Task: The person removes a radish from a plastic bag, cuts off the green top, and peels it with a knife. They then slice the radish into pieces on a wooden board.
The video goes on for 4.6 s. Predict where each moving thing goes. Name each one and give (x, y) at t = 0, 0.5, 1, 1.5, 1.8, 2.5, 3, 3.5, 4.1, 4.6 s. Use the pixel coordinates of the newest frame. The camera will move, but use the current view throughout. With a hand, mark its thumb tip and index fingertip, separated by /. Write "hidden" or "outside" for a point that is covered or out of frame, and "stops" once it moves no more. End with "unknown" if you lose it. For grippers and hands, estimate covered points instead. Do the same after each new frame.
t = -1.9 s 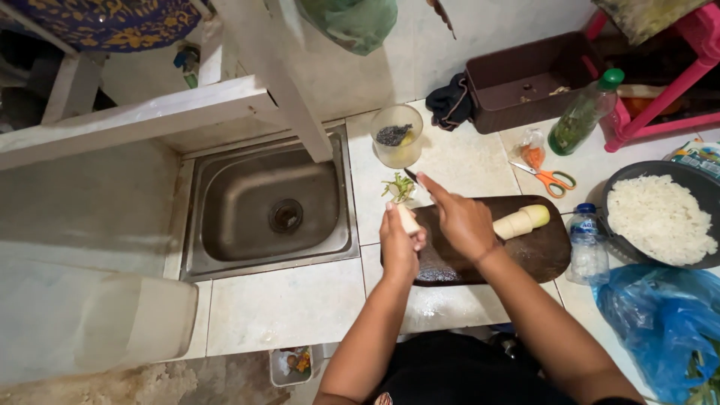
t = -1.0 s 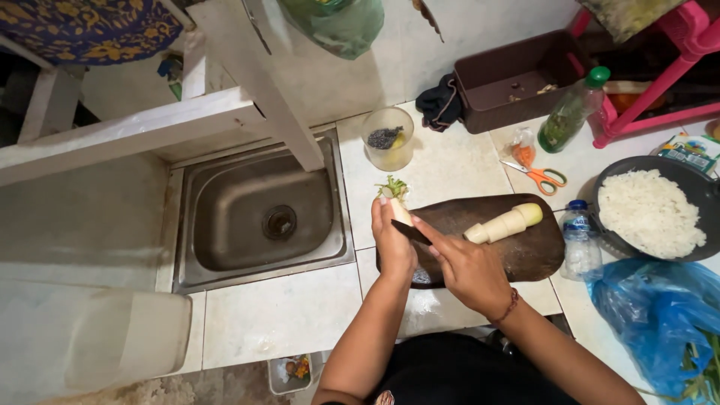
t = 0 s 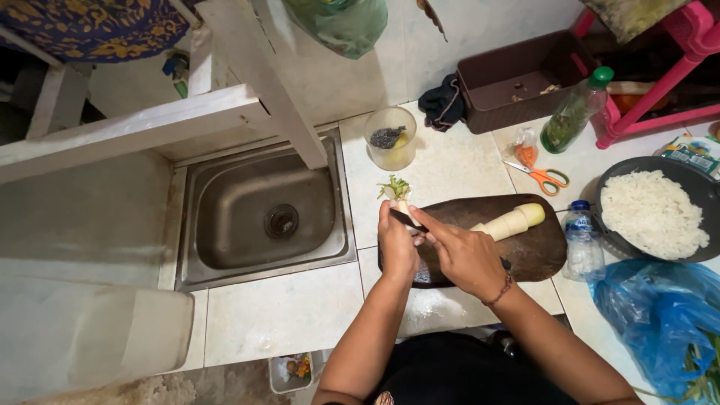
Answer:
dark-bladed kitchen knife: (416, 226) (416, 215) (411, 179) (415, 239) (430, 245) (424, 230) (428, 214) (424, 181) (415, 185) (409, 209)
tapered white radish tip: (405, 215) (413, 224) (381, 218) (397, 216) (412, 217) (410, 214) (425, 227) (392, 226) (394, 204) (392, 204)
left hand: (393, 202)/(404, 204) (402, 207)/(412, 200) (363, 202)/(378, 207) (378, 201)/(393, 204) (397, 200)/(412, 206) (398, 201)/(414, 203) (411, 207)/(425, 204) (374, 210)/(391, 216) (378, 195)/(388, 190) (373, 194)/(387, 191)
right hand: (431, 238)/(412, 207) (430, 226)/(410, 199) (431, 194)/(408, 171) (427, 253)/(411, 219) (445, 260)/(428, 224) (440, 244)/(421, 211) (445, 229)/(427, 196) (440, 202)/(407, 173) (443, 213)/(418, 180) (422, 229)/(411, 195)

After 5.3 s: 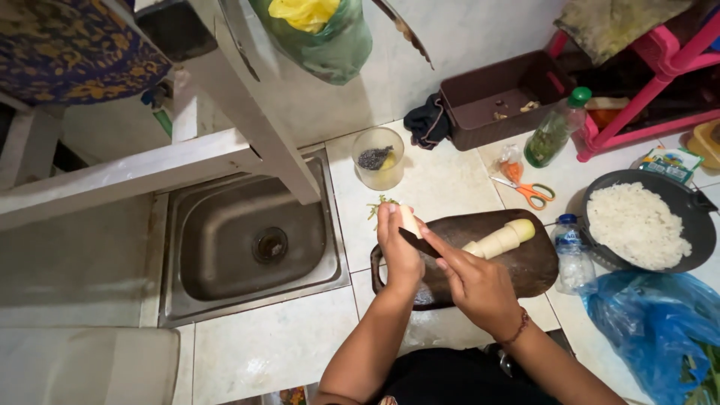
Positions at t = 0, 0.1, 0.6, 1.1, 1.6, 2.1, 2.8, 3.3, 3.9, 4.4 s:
dark-bladed kitchen knife: (428, 249) (428, 247) (423, 236) (424, 236) (409, 199) (411, 210) (429, 244) (423, 230) (415, 200) (400, 235)
tapered white radish tip: (408, 223) (411, 222) (420, 238) (417, 235) (408, 234) (387, 222) (408, 218) (413, 223) (390, 223) (382, 216)
left hand: (394, 208)/(405, 211) (399, 211)/(408, 213) (405, 227)/(414, 219) (402, 217)/(414, 217) (392, 220)/(406, 217) (366, 208)/(383, 210) (390, 201)/(405, 207) (396, 207)/(408, 208) (370, 209)/(387, 208) (362, 210)/(378, 208)
right hand: (439, 261)/(425, 229) (442, 261)/(426, 228) (437, 251)/(421, 219) (442, 252)/(425, 222) (423, 214)/(411, 190) (421, 226)/(407, 195) (447, 260)/(426, 226) (440, 245)/(420, 211) (427, 216)/(414, 186) (417, 250)/(399, 217)

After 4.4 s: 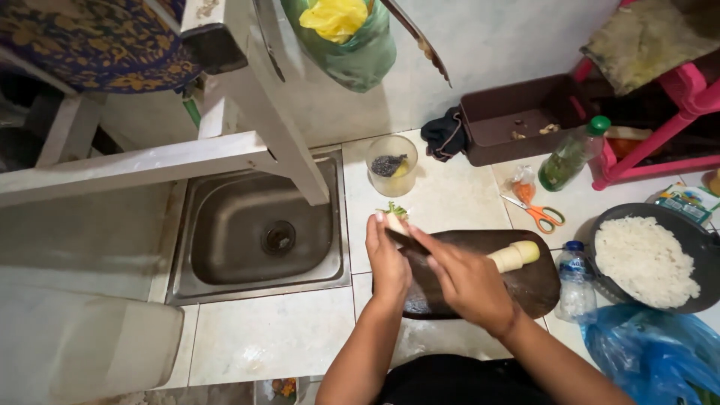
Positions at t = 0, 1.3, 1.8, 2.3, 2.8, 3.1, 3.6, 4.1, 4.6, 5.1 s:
dark-bladed kitchen knife: (414, 245) (421, 242) (413, 204) (418, 247) (421, 253) (421, 243) (425, 241) (416, 193) (470, 237) (503, 260)
tapered white radish tip: (395, 224) (416, 237) (406, 240) (396, 226) (405, 229) (408, 232) (417, 243) (411, 247) (402, 282) (439, 269)
left hand: (375, 216)/(392, 216) (401, 219)/(409, 225) (385, 222)/(403, 225) (379, 216)/(394, 216) (389, 214)/(397, 219) (396, 223)/(402, 222) (402, 222)/(408, 225) (399, 224)/(410, 228) (402, 266)/(399, 266) (448, 281)/(440, 260)
right hand: (430, 262)/(415, 227) (439, 257)/(420, 221) (430, 223)/(416, 194) (436, 267)/(417, 230) (445, 272)/(423, 235) (440, 262)/(419, 226) (443, 258)/(422, 223) (442, 221)/(417, 188) (470, 250)/(472, 217) (502, 276)/(505, 258)

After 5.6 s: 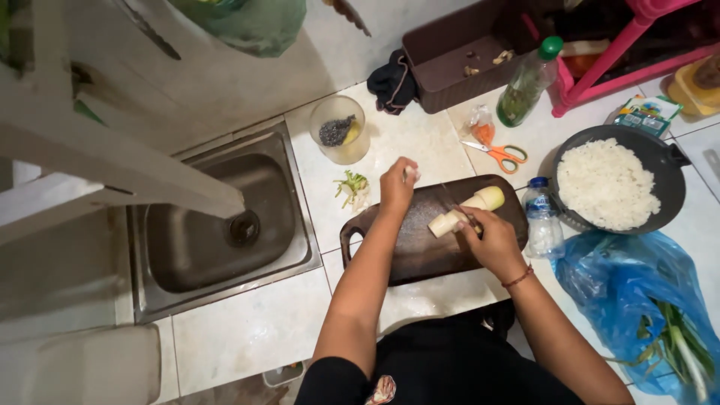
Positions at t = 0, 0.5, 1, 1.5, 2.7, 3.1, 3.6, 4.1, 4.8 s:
dark-bladed kitchen knife: (470, 220) (491, 234) (462, 238) (397, 230) (394, 237) (391, 231) (386, 206) (382, 236) (377, 216)
short white radish chunk: (441, 225) (445, 224) (400, 205) (379, 216) (369, 218) (371, 220) (366, 216) (355, 213) (367, 216)
left hand: (414, 171)/(413, 165) (451, 233)/(443, 206) (398, 210)/(395, 197) (383, 231)/(377, 202) (382, 231)/(367, 204) (387, 234)/(370, 206) (380, 230)/(363, 203) (365, 223)/(351, 197) (379, 226)/(359, 202)
right hand: (459, 224)/(459, 207) (488, 215)/(504, 181) (451, 223)/(448, 191) (419, 249)/(400, 217) (414, 250)/(392, 220) (413, 244)/(391, 215) (411, 223)/(387, 191) (408, 249)/(380, 221) (398, 228)/(375, 195)

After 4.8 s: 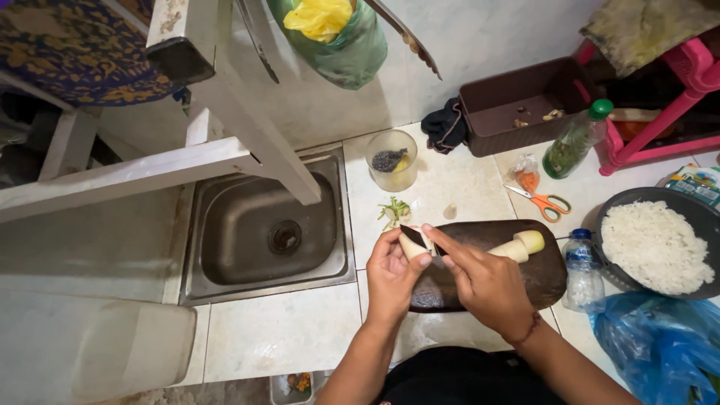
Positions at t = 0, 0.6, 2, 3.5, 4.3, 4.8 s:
dark-bladed kitchen knife: (428, 245) (408, 194) (425, 246) (423, 251) (426, 231) (418, 196)
short white radish chunk: (415, 244) (395, 236) (406, 232) (402, 231) (415, 240) (389, 227)
left hand: (426, 255)/(410, 230) (407, 245)/(392, 223) (418, 245)/(401, 219) (407, 242)/(392, 219) (427, 251)/(409, 225) (400, 238)/(385, 216)
right hand: (445, 260)/(429, 225) (426, 212)/(410, 189) (448, 266)/(426, 228) (444, 268)/(424, 232) (446, 246)/(427, 214) (429, 216)/(401, 187)

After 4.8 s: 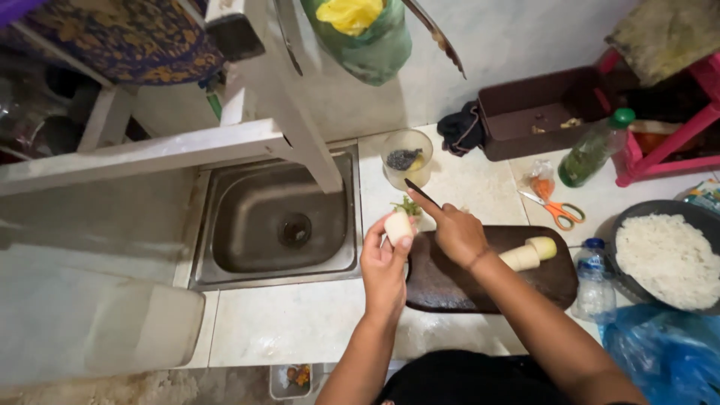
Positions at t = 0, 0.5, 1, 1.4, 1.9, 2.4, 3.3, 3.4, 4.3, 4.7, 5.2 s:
dark-bladed kitchen knife: (428, 199) (428, 245) (429, 232) (426, 207) (423, 227) (426, 242) (426, 210) (425, 203) (424, 233) (421, 221) (420, 214)
short white radish chunk: (398, 227) (407, 227) (415, 234) (420, 239) (400, 231) (405, 225) (426, 235) (413, 226) (407, 219) (412, 227) (417, 229)
left hand: (409, 239)/(395, 217) (417, 239)/(403, 216) (429, 243)/(412, 221) (429, 250)/(415, 225) (409, 239)/(393, 216) (415, 239)/(397, 215) (433, 244)/(418, 220) (422, 237)/(406, 214) (417, 232)/(401, 209) (423, 235)/(409, 212) (425, 239)/(412, 218)
right hand: (438, 220)/(411, 189) (450, 263)/(429, 229) (449, 250)/(429, 214) (443, 226)/(428, 197) (443, 252)/(423, 217) (448, 263)/(427, 228) (443, 226)/(429, 197) (441, 221)/(426, 190) (440, 249)/(423, 215) (436, 234)/(429, 212) (435, 225)/(427, 207)

